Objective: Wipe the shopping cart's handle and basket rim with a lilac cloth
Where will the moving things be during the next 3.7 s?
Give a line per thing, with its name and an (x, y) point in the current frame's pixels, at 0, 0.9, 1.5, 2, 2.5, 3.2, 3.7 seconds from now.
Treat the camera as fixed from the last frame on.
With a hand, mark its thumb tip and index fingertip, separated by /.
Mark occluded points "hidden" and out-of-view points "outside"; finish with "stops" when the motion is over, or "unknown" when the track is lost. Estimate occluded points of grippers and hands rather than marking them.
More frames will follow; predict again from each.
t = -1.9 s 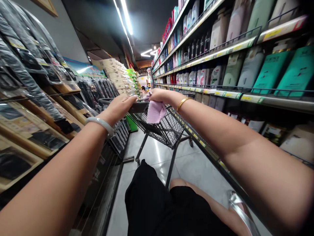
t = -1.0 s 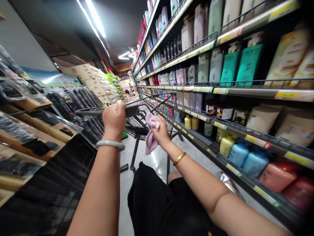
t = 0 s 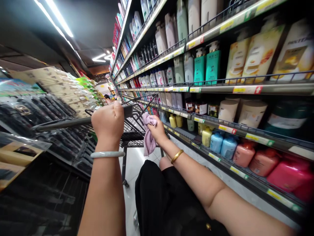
metal shopping cart: (127, 125) (128, 124) (122, 126) (122, 128) (121, 130) (121, 130) (125, 130)
lilac cloth: (149, 131) (152, 132) (146, 130) (147, 140) (144, 128) (146, 143) (148, 136)
left hand: (117, 103)/(121, 116) (131, 103)/(129, 113) (127, 104)/(128, 119) (119, 107)/(127, 122) (118, 109)/(127, 123) stops
right hand: (147, 123)/(147, 119) (151, 124)/(149, 119) (141, 126)/(140, 119) (138, 132)/(134, 125) (138, 123)/(135, 114) (141, 133)/(134, 132) (147, 132)/(141, 129)

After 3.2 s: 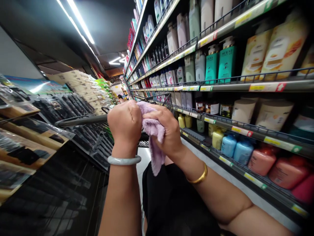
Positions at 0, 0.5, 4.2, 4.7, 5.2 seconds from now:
metal shopping cart: (133, 121) (136, 122) hidden hidden (149, 117)
lilac cloth: (154, 133) (157, 128) (171, 140) (168, 141) (165, 127)
right hand: (151, 125)/(144, 122) (155, 125)/(150, 121) (171, 137)/(170, 132) (169, 135)/(170, 131) (166, 124)/(168, 118)

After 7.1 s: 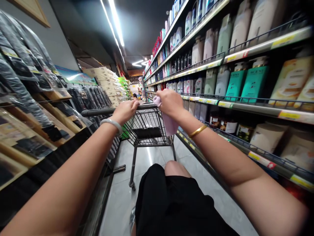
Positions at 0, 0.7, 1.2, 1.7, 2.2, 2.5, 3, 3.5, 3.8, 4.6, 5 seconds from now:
metal shopping cart: (149, 125) (151, 125) (155, 123) (155, 124) (152, 121) (150, 121) (150, 123) (144, 123) (141, 119) (151, 121) (150, 121)
lilac cloth: (167, 118) (151, 113) (153, 113) (150, 114) (143, 121) (146, 115) (155, 118) (184, 111) (184, 110) (192, 98) (168, 96)
left hand: (136, 102)/(136, 107) (142, 103)/(139, 107) (142, 103)/(138, 107) (148, 103)/(143, 108) (133, 107)/(129, 113) (132, 104)/(130, 112) (139, 103)/(142, 110) (155, 104)/(155, 113) (159, 104)/(157, 115) (174, 104)/(170, 107) (158, 102)/(155, 104)
right hand: (156, 100)/(155, 99) (149, 102)/(147, 101) (150, 102)/(148, 103) (155, 112)/(152, 105) (143, 110)/(138, 106) (141, 102)/(139, 100) (146, 103)/(145, 100) (167, 102)/(165, 102) (170, 105)/(168, 105) (180, 97)/(177, 97) (163, 93)/(162, 91)

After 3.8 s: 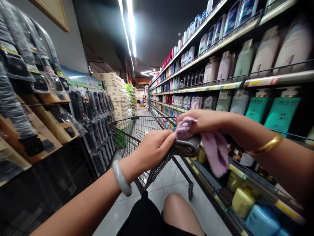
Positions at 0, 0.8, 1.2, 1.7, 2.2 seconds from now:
metal shopping cart: (147, 147) (157, 143) (155, 141) (151, 142) (146, 145)
lilac cloth: (206, 143) (211, 123) (179, 114) (163, 123) (144, 132)
left hand: (176, 134)/(170, 146) (186, 125)/(181, 128) (167, 119)/(164, 121) (157, 117)/(154, 118) (157, 116)/(152, 118)
right hand: (187, 132)/(184, 131) (195, 119)/(191, 118) (173, 109)/(172, 107) (164, 115)/(163, 114) (152, 136)/(150, 138)

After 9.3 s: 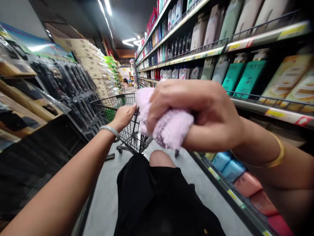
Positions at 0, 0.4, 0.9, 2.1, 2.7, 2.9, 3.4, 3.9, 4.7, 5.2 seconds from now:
metal shopping cart: hidden hidden (137, 121) (139, 123) (129, 127) (130, 126) (129, 125) (130, 126) (130, 126) (134, 127)
lilac cloth: (164, 121) (154, 114) (160, 118) (168, 117) (169, 118) (179, 108) (184, 103) (179, 111) (167, 111) (162, 108)
right hand: (160, 124)/(150, 129) (158, 100)/(157, 99) (159, 103)/(159, 102) (170, 116)/(167, 109) (175, 121)/(172, 118) (179, 115)/(178, 111) (182, 112)/(182, 107) (178, 120)/(177, 114) (169, 118)/(165, 115) (166, 113)/(162, 109)

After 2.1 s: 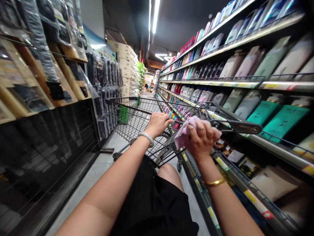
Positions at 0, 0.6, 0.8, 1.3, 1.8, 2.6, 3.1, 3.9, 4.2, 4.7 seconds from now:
metal shopping cart: (155, 128) (144, 128) (145, 128) (145, 126) (145, 127) (146, 127) (149, 130) (146, 128) stops
lilac cloth: (186, 132) (187, 134) (201, 127) (209, 124) (200, 130) (188, 125) (184, 121) stops
left hand: (174, 121)/(167, 122) (174, 121)/(167, 122) (174, 121)/(166, 122) (173, 121)/(166, 121) (173, 121)/(166, 121) (173, 121)/(166, 121) (176, 121)/(169, 122) (166, 118)/(159, 120) (170, 118)/(163, 119) (163, 117)/(158, 117)
right hand: (189, 132)/(188, 124) (192, 138)/(190, 134) (199, 134)/(199, 129) (203, 132)/(205, 127) (196, 138)/(197, 133) (187, 133)/(184, 129) (186, 127)/(183, 122) (186, 128)/(182, 121) (188, 126)/(184, 119) (188, 124)/(184, 117)

